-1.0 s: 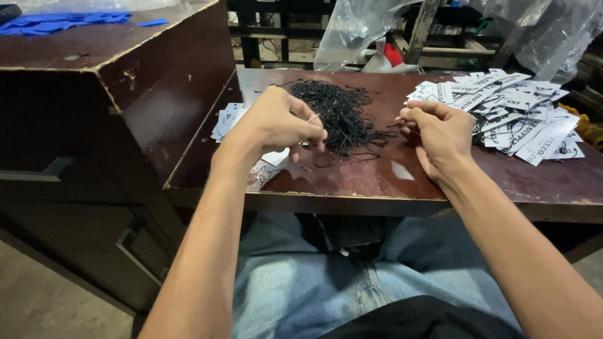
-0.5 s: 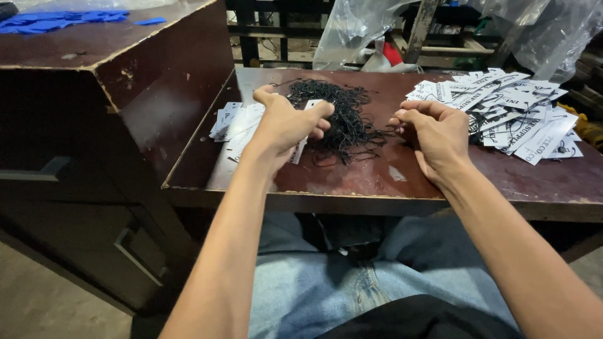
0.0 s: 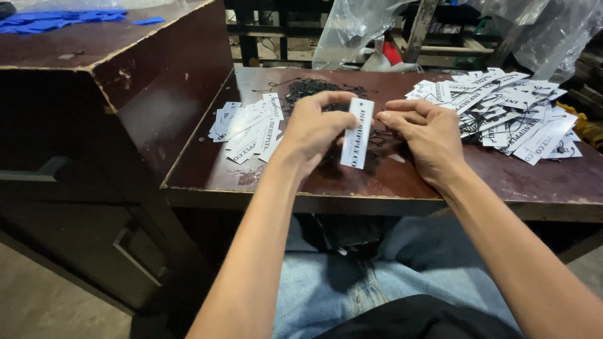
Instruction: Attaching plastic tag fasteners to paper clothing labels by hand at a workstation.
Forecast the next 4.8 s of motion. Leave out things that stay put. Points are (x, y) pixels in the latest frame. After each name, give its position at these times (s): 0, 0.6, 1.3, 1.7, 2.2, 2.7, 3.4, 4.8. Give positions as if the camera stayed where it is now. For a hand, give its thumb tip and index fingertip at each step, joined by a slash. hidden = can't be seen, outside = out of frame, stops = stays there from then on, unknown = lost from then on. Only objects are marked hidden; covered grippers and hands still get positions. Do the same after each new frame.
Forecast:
white printed paper label: (357, 134) (362, 145) (361, 144) (362, 145) (358, 147) (357, 151) (349, 128) (365, 109)
black string tag fastener: (379, 122) hidden hidden hidden (372, 132) (370, 140) (377, 139) (395, 122)
left hand: (357, 129)/(358, 97) (368, 131)/(369, 109) (365, 127)/(365, 107) (365, 129)/(366, 109) (364, 126)/(370, 104) (363, 123)/(371, 111) (351, 108)/(355, 98) (296, 95)/(291, 93)
right hand: (380, 116)/(386, 104) (371, 123)/(378, 107) (371, 122)/(374, 102) (378, 121)/(377, 103) (374, 122)/(374, 107) (373, 123)/(372, 113) (373, 122)/(374, 120) (390, 112)/(394, 108)

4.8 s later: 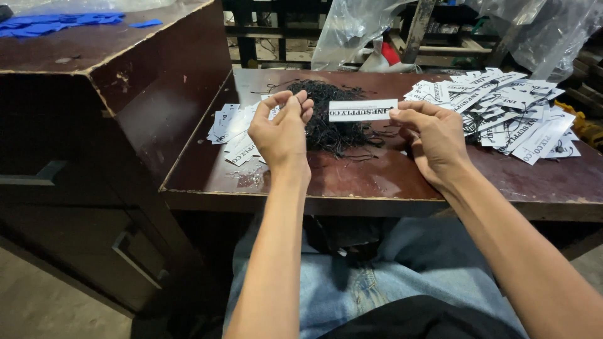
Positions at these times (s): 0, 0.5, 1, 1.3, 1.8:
white printed paper label: (363, 110) (366, 114) (406, 83) (445, 69) (462, 79)
left hand: (294, 97)/(289, 94) (308, 113)/(310, 100) (303, 107)/(307, 96) (304, 109)/(312, 100) (306, 108)/(315, 102)
right hand: (389, 113)/(393, 109) (393, 110)/(397, 94) (431, 82)/(431, 77) (458, 68)/(463, 64) (459, 82)/(467, 78)

